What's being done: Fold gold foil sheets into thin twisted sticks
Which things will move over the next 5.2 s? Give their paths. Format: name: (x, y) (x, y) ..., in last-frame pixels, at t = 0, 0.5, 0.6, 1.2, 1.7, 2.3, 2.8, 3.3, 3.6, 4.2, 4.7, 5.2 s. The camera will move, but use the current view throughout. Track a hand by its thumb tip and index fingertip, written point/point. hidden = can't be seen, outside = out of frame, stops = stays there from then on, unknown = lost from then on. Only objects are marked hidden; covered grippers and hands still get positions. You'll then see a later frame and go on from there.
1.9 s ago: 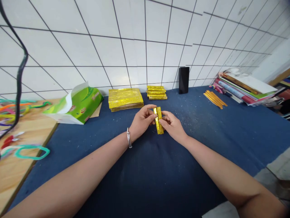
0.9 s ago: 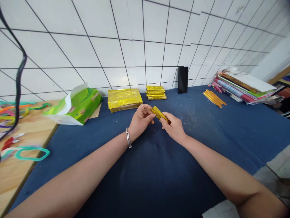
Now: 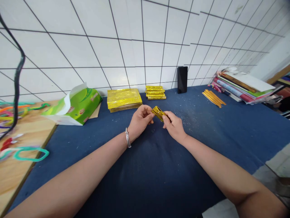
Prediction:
folded gold foil stick: (160, 114) (160, 115) (160, 115) (160, 116) (160, 114) (159, 115) (159, 116) (159, 116) (161, 120) (166, 126) (164, 119) (161, 113)
left hand: (155, 115)/(152, 111) (155, 115)/(151, 110) (155, 115)/(151, 110) (156, 116)/(152, 112) (156, 114)/(156, 113) (155, 114)/(155, 114) (154, 114)/(153, 112) (155, 115)/(157, 111) (158, 119)/(162, 114) (163, 128)/(163, 125) (164, 125)/(164, 119) (159, 118)/(159, 114)
right hand: (165, 117)/(162, 115) (163, 118)/(161, 110) (163, 118)/(160, 110) (163, 118)/(160, 109) (163, 118)/(161, 108) (162, 119)/(160, 111) (160, 121)/(159, 112) (162, 120)/(159, 113) (166, 115)/(162, 114) (181, 106)/(171, 109) (180, 106)/(173, 107) (168, 113)/(167, 111)

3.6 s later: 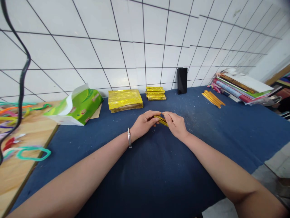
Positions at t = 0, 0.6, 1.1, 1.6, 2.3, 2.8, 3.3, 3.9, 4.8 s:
folded gold foil stick: (161, 121) (166, 126) (164, 119) (161, 114) (161, 114) (160, 114) (160, 114) (160, 115) (161, 117)
left hand: (159, 119)/(162, 114) (163, 128)/(163, 125) (164, 125)/(164, 119) (159, 118)/(160, 115) (157, 116)/(158, 115) (157, 116)/(159, 115) stops
right hand: (167, 116)/(162, 114) (181, 107)/(171, 110) (180, 107)/(173, 107) (168, 113)/(168, 111) (168, 113)/(167, 111) (168, 112)/(167, 112) (168, 113)/(167, 113) (167, 113)/(166, 114) (167, 115)/(167, 117)

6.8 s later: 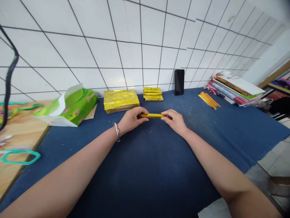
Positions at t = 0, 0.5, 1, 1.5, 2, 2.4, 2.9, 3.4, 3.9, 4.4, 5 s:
left hand: (148, 120)/(148, 115) (146, 121)/(146, 116) (146, 119)/(145, 118) (146, 117)/(145, 116) (148, 121)/(148, 117) (157, 120)/(155, 111) (160, 124)/(159, 117) (153, 121)/(152, 116) (153, 126)/(153, 114) (152, 123)/(152, 118) (151, 123)/(152, 116)
right hand: (163, 118)/(161, 115) (162, 121)/(161, 115) (163, 120)/(161, 118) (164, 117)/(162, 118) (162, 123)/(162, 120) (162, 120)/(160, 116) (160, 123)/(157, 117) (165, 117)/(164, 111) (163, 120)/(162, 114) (158, 125)/(157, 118) (158, 125)/(155, 120)

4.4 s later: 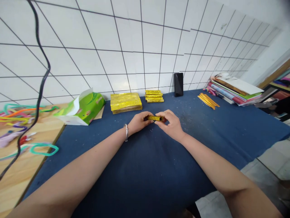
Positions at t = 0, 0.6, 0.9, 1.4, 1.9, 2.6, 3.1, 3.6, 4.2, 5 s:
folded gold foil stick: (155, 118) (155, 119) (156, 117) (155, 118) (156, 118) (152, 108) (154, 108) (157, 87) (156, 91) hidden
left hand: (153, 121)/(153, 117) (152, 121)/(153, 115) (149, 119)/(151, 113) (149, 120)/(150, 117) (152, 122)/(150, 118) (149, 114)/(144, 113) (148, 112)/(146, 108) (153, 88)/(151, 84) (139, 90)/(137, 89) (122, 107)/(121, 107)
right hand: (158, 122)/(156, 116) (158, 122)/(156, 117) (163, 121)/(160, 114) (163, 122)/(160, 118) (164, 121)/(163, 118) (164, 121)/(162, 115) (164, 120)/(162, 118) (165, 120)/(163, 119) (165, 120)/(163, 119) (164, 120)/(161, 118)

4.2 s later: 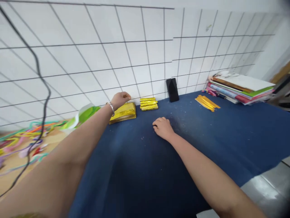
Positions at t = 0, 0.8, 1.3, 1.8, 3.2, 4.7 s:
gold foil sheet with brown backing: hidden (119, 110) (122, 120) (128, 136) (118, 142) (122, 137)
left hand: (130, 100)/(129, 99) (116, 118)/(115, 117) unknown
right hand: (155, 127)/(153, 126) (154, 127)/(151, 125) (154, 127)/(151, 125) (148, 123)/(145, 123) (129, 148)/(132, 150) (134, 141)/(135, 141)

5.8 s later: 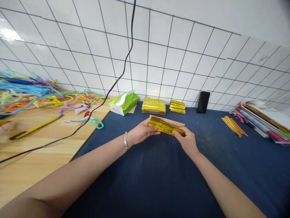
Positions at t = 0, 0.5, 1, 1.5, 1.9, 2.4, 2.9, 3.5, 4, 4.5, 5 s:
gold foil sheet with brown backing: (166, 127) (166, 127) (166, 129) (165, 131) (165, 131) (165, 129) (165, 132) (163, 131) (162, 131) (162, 132) (158, 133)
left hand: (158, 129)/(160, 121) (159, 127)/(161, 122) (159, 125)/(161, 123) (157, 124)/(161, 125) (157, 123)/(156, 127) (155, 122)/(154, 126) (155, 123)/(155, 126) (153, 121)/(152, 126) (153, 121)/(151, 127) stops
right hand: (175, 132)/(175, 131) (175, 132)/(175, 131) (175, 133)/(174, 131) (178, 131)/(175, 132) (178, 131)/(177, 134) (178, 131)/(181, 125) (176, 133)/(176, 129) (175, 136)/(175, 126) (176, 133)/(175, 133) (176, 133)/(176, 134) (172, 135)/(170, 132)

